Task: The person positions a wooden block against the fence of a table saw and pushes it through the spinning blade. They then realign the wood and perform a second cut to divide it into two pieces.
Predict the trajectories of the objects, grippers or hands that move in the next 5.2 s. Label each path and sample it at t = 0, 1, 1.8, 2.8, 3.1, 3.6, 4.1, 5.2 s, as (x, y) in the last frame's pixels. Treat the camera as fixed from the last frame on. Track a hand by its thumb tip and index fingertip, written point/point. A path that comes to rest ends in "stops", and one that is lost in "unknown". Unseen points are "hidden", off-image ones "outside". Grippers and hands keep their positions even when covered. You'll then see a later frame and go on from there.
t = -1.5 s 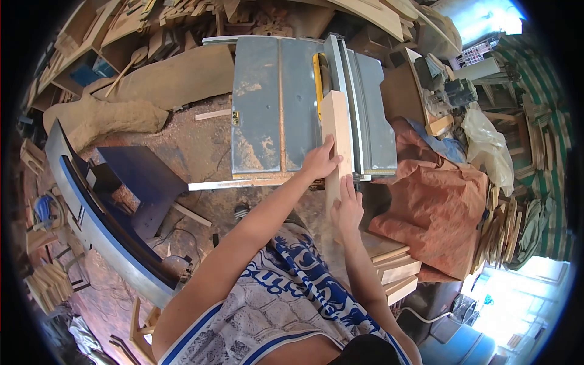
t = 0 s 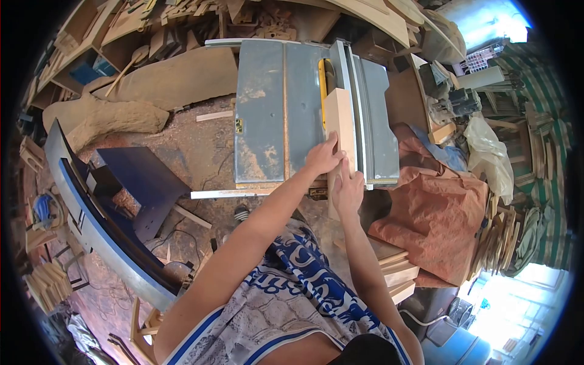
light wooden block: (340, 146) (340, 139) (341, 133) (357, 128) (359, 129) (353, 121) (341, 110) (336, 105)
left hand: (342, 152)/(332, 129) (343, 144)/(332, 122) (337, 202)/(335, 161) (343, 195)/(346, 151) (342, 187)/(347, 147) (341, 181)/(343, 136) (341, 179)/(335, 133) (245, 120)/(235, 122)
right hand: (339, 178)/(346, 157) (339, 169)/(346, 148) (338, 160)/(346, 142) (344, 151)/(354, 135) (347, 149)/(359, 133) (342, 140)/(350, 124) (336, 132)/(344, 115) (335, 122)/(341, 102)

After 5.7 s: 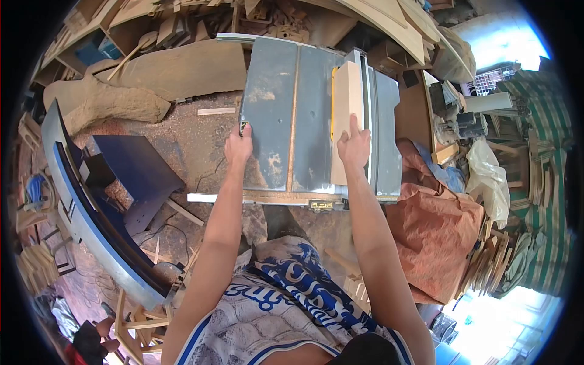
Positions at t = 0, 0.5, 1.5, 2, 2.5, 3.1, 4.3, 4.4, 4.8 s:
light wooden block: (349, 117) (347, 112) (345, 108) (346, 104) (345, 98) (344, 94) (343, 87) stops
right hand: (345, 133)/(354, 114) (345, 129)/(353, 110) (345, 120)/(352, 102) (344, 115)/(352, 97) (344, 110)/(351, 92) (344, 105)/(351, 87) (344, 95)/(351, 78) stops

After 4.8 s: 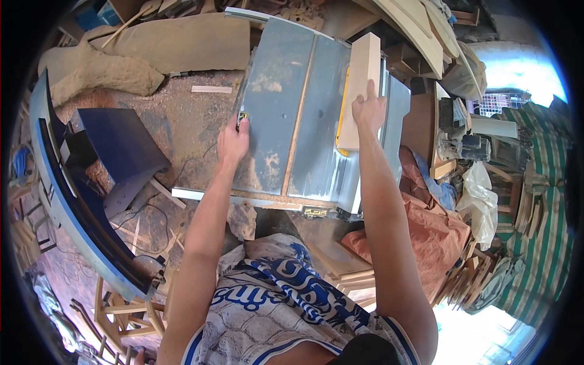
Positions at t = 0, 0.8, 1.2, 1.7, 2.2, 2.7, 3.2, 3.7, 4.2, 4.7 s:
light wooden block: (361, 88) (363, 84) (364, 81) (364, 77) (365, 71) (367, 59) (366, 46) (360, 37) (348, 30) (346, 62)
left hand: (245, 117)/(237, 111) (244, 117)/(237, 110) (244, 117)/(237, 111) (244, 117)/(237, 110) (244, 117)/(237, 111) (243, 116)/(235, 108) (244, 116)/(236, 109) (244, 114)/(235, 108) (246, 113)/(236, 106) (250, 194)/(259, 193)
right hand: (361, 96)/(371, 79) (361, 90)/(371, 73) (361, 87)/(371, 71) (362, 82)/(372, 66) (362, 73)/(372, 59) (363, 53)/(372, 41) (365, 37)/(372, 28) (363, 24)/(366, 17) (353, 13)/(355, 8) (367, 63)/(373, 41)

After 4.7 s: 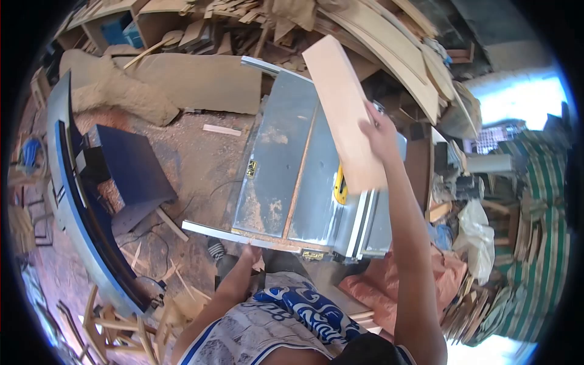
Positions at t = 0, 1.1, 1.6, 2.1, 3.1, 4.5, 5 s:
light wooden block: (347, 114) (421, 291) (380, 211) (399, 198) (399, 198) (359, 247) (310, 274)
left hand: (253, 234)/(261, 234) (438, 321)/(444, 301) (397, 277)/(403, 274) (254, 247)/(261, 248) (248, 242)/(255, 237) (276, 338)/(270, 330) (323, 328)/(319, 306)
right hand: (361, 121)/(368, 101) (444, 349)/(462, 347) (391, 276)/(406, 266) (354, 266)/(345, 266) (330, 253)/(323, 247) (373, 316)/(394, 300) (308, 354)/(328, 345)

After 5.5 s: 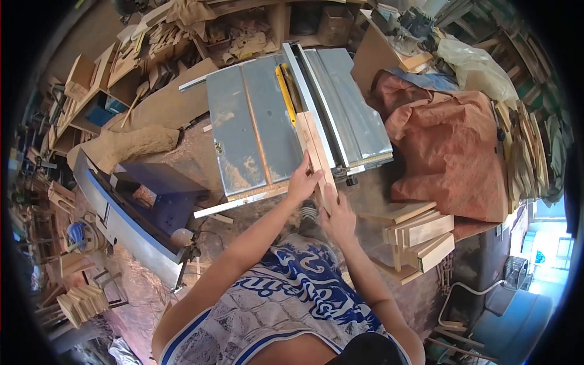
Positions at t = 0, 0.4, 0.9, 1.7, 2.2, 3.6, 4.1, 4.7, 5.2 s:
light wooden block: (317, 164) (320, 166) (334, 170) (334, 173) (334, 166) (332, 159) (330, 154) (327, 147) (325, 142)
left hand: (321, 169)/(305, 148) (308, 161)/(303, 148) (266, 191)/(274, 189) (300, 201)/(302, 199) (305, 162)/(300, 148) (323, 198)/(306, 169) (320, 186)/(303, 162) (316, 178)/(301, 154) (314, 170)/(297, 147)
right hand: (324, 208)/(330, 181) (317, 185)/(316, 158) (313, 183)/(312, 157) (313, 185)/(314, 159) (312, 180)/(311, 155) (307, 167)/(307, 143) (307, 162)/(306, 138) (304, 153)/(304, 130) (302, 147)/(302, 125)

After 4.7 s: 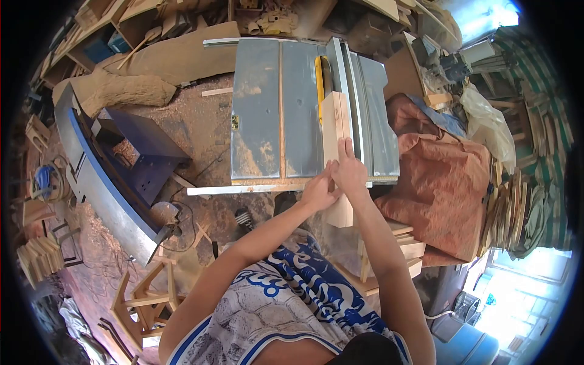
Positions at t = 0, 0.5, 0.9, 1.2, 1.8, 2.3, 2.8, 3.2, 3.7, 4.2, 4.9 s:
light wooden block: (337, 152) (337, 146) (337, 143) (337, 139) (339, 136) (339, 129) (338, 122) (337, 119) (336, 116) (333, 111) (332, 106)
left hand: (342, 188)/(331, 159) (344, 181)/(330, 151) (342, 176)/(330, 148) (342, 173)/(330, 146) (343, 166)/(331, 140) (342, 156)/(330, 135) (340, 145)/(334, 131) (340, 135)/(333, 133) (292, 116)/(285, 105) (237, 117)/(232, 127) (237, 118)/(233, 126)
right hand: (336, 160)/(344, 137) (336, 153)/(343, 131) (335, 148)/(343, 126) (335, 145)/(343, 123) (337, 189)/(348, 168) (338, 178)/(349, 157) (337, 167)/(345, 145) (336, 160)/(344, 136) (334, 150)/(342, 123) (332, 142)/(340, 115) (332, 135)/(339, 109)

